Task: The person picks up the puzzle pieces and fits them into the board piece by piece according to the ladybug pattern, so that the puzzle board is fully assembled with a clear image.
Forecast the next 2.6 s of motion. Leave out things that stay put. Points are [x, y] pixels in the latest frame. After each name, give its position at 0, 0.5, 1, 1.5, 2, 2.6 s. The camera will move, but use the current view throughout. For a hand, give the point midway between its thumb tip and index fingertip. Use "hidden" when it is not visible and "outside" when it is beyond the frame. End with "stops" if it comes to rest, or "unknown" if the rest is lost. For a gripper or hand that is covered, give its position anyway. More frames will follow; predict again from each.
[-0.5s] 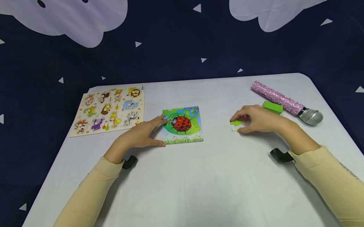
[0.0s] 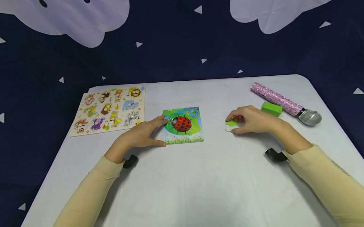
small green and white jigsaw piece: [231, 125] [219, 125] [204, 126] [195, 130] stops
right hand: [231, 128] [219, 127] [204, 128] [195, 132] [194, 136] [194, 136]

